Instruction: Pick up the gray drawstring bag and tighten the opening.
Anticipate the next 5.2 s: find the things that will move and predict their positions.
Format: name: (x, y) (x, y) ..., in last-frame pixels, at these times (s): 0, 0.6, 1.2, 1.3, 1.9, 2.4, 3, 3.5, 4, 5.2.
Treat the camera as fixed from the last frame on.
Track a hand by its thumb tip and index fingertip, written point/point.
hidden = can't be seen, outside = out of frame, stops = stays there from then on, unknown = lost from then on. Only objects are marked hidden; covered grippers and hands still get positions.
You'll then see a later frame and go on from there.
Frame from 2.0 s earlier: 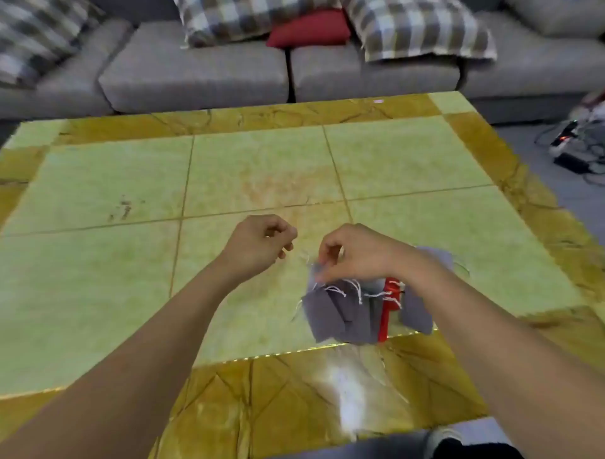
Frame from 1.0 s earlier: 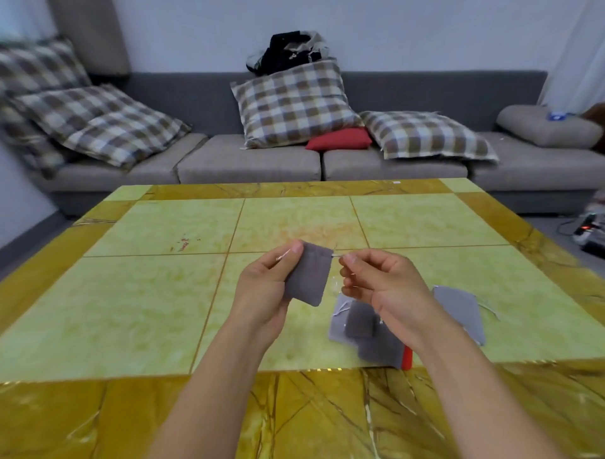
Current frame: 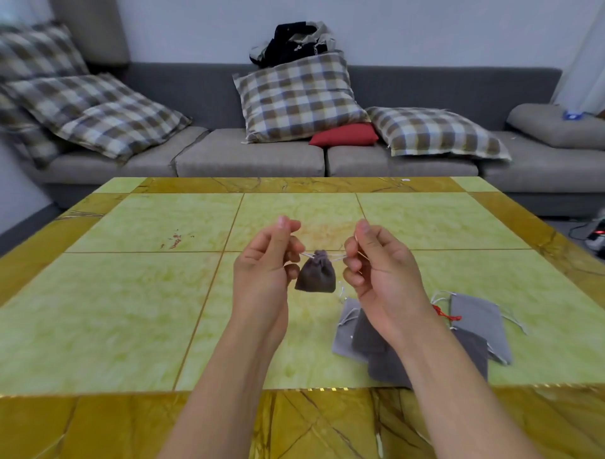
small dark gray drawstring bag: (317, 274) (333, 280) (317, 307) (321, 313) (341, 327) (349, 301) (336, 302) (333, 307) (327, 310) (321, 264)
left hand: (282, 218)/(301, 228) (300, 230)/(324, 244) (320, 247)/(329, 267) (330, 250)/(345, 264) (343, 272)/(335, 292) (326, 256)/(345, 274) (324, 262)/(325, 258) (334, 272)/(332, 262) (327, 261)/(325, 249) (294, 226)/(300, 262)
right hand: (357, 222)/(356, 239) (345, 241)/(337, 235) (327, 254)/(334, 254) (335, 244)/(336, 244) (331, 251)/(325, 255) (340, 258)/(334, 259) (322, 279)/(333, 276) (322, 288)/(326, 260) (333, 261)/(322, 266) (347, 222)/(351, 234)

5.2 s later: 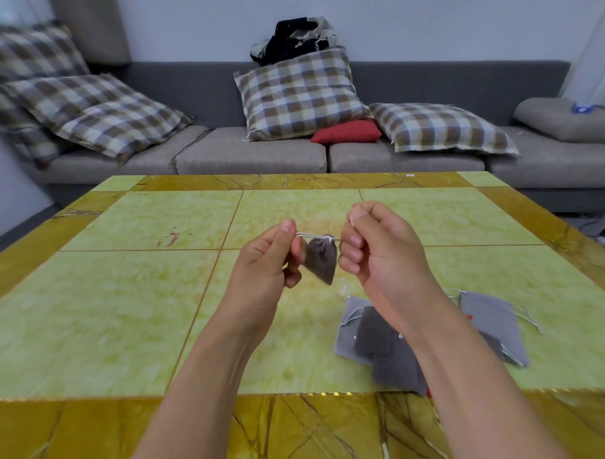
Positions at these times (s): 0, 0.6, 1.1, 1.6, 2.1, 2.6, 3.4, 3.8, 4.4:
small dark gray drawstring bag: (321, 259) (313, 271) (324, 285) (312, 300) (304, 326) (300, 339) (299, 307) (308, 310) (310, 304)
left hand: (291, 218)/(299, 257) (296, 226)/(314, 247) (308, 252)/(321, 247) (303, 254)/(318, 261) (310, 283)/(319, 297) (314, 293)/(321, 306) (308, 259)/(312, 244) (320, 260)/(316, 247) (317, 260)/(324, 263)
right hand: (349, 214)/(353, 225) (333, 228)/(329, 238) (324, 253)/(330, 273) (322, 265)/(321, 275) (315, 285)/(311, 279) (317, 296)/(318, 298) (323, 263)/(318, 244) (321, 258)/(319, 256) (327, 258)/(332, 259)

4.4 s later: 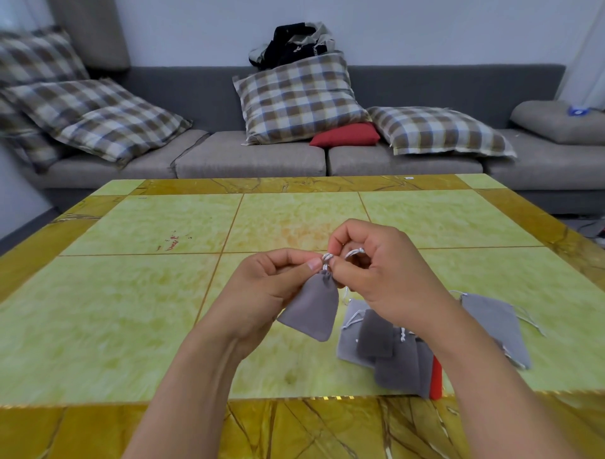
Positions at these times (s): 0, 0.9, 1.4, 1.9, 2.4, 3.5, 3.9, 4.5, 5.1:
small dark gray drawstring bag: (312, 308) (318, 311) (352, 318) (335, 319) (356, 329) (339, 297) (347, 298) (353, 302) (355, 300)
left hand: (319, 264)/(326, 267) (313, 275)/(306, 260) (332, 283)/(319, 252) (332, 278)/(315, 252) (347, 282)/(330, 250) (324, 258)/(326, 248) (325, 258)/(322, 252) (329, 266)/(336, 259) (330, 263)/(330, 265)
right hand: (329, 261)/(334, 262) (319, 277)/(311, 283) (330, 265)/(330, 266) (327, 274)/(327, 271) (334, 268)/(344, 262) (327, 262)/(323, 265) (330, 256)/(316, 264) (328, 250)/(319, 265) (325, 256)/(317, 267)

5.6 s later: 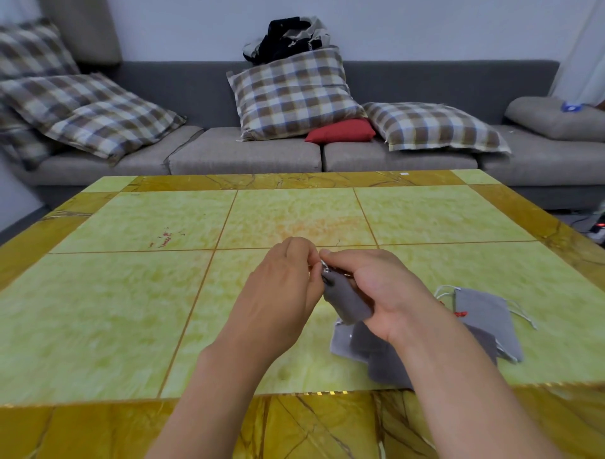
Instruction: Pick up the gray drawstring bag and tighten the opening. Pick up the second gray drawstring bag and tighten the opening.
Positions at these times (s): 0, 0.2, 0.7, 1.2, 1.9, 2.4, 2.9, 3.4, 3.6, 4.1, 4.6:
small dark gray drawstring bag: (345, 295) (327, 285) (315, 279) (311, 280) (226, 294) (218, 313) stops
small dark gray drawstring bag: (366, 339) (366, 339) (366, 339) (366, 339) (368, 334) (320, 274) (307, 270) (310, 265) (305, 271) (309, 274) (292, 282)
left hand: (321, 263)/(316, 265) (308, 259)/(303, 264) (308, 247)/(309, 254) (303, 248)/(304, 251) (248, 295)/(216, 266) (330, 266)/(336, 261) (296, 240)/(315, 262) (290, 234)/(336, 270) (304, 242)/(326, 258) (293, 237)/(309, 243) (249, 231)/(258, 239)
right hand: (316, 256)/(313, 263) (323, 248)/(317, 261) (327, 236)/(318, 253) (330, 241)/(326, 257) (359, 311)/(376, 296) (323, 259)/(323, 252) (342, 249)/(336, 262) (341, 228)/(343, 261) (336, 239)/(354, 269) (335, 227)/(355, 259) (343, 214)/(352, 242)

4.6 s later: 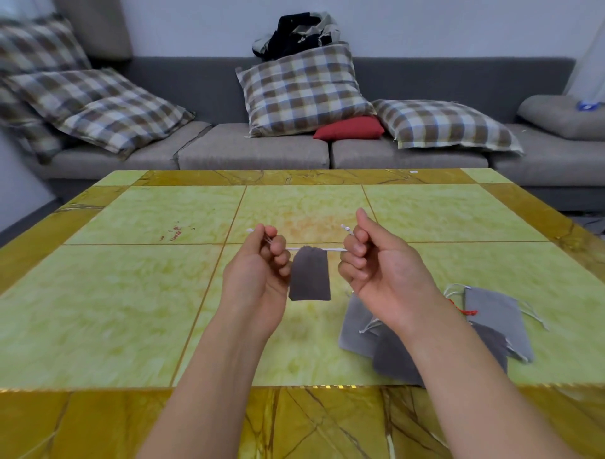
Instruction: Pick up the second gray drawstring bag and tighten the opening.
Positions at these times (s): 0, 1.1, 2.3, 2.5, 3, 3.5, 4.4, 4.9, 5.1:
small dark gray drawstring bag: (310, 274) (355, 307) (315, 295) (320, 292) (326, 292) (328, 250) (321, 239) (326, 255) (319, 297)
left hand: (262, 225)/(270, 233) (327, 233)/(342, 266) (324, 240)/(323, 235) (321, 242)/(324, 232) (323, 241)/(327, 231) (283, 223)/(293, 213) (317, 268)/(306, 248) (318, 264)/(321, 278) (332, 261)/(327, 278)
right hand: (356, 210)/(365, 237) (329, 240)/(319, 236) (322, 269)/(320, 263) (322, 262)/(326, 258) (328, 255)/(326, 255) (370, 214)/(358, 220) (333, 248)/(329, 237) (325, 268)/(344, 292) (321, 261)/(347, 290)

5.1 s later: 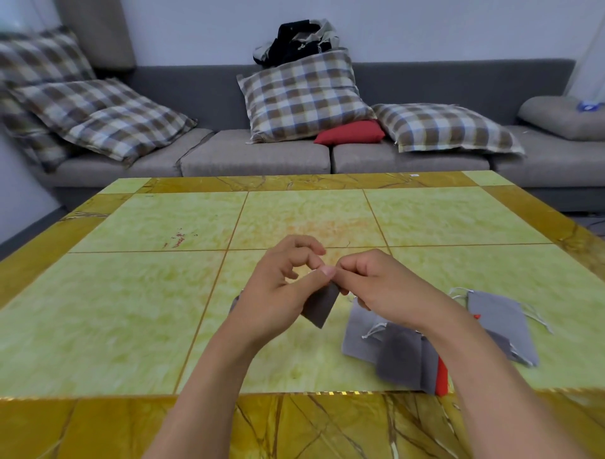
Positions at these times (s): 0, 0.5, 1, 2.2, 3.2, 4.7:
small dark gray drawstring bag: (320, 303) (318, 292) (311, 306) (307, 299) (336, 314) (329, 290)
left hand: (333, 266)/(328, 284) (318, 256)/(334, 263) (319, 272)/(331, 284) (322, 265)/(327, 266) (339, 286)/(335, 257) (330, 256)/(327, 246)
right hand: (323, 267)/(349, 296) (336, 266)/(333, 283) (326, 284)/(331, 279) (325, 278)/(324, 281) (330, 272)/(333, 269) (337, 265)/(326, 264)

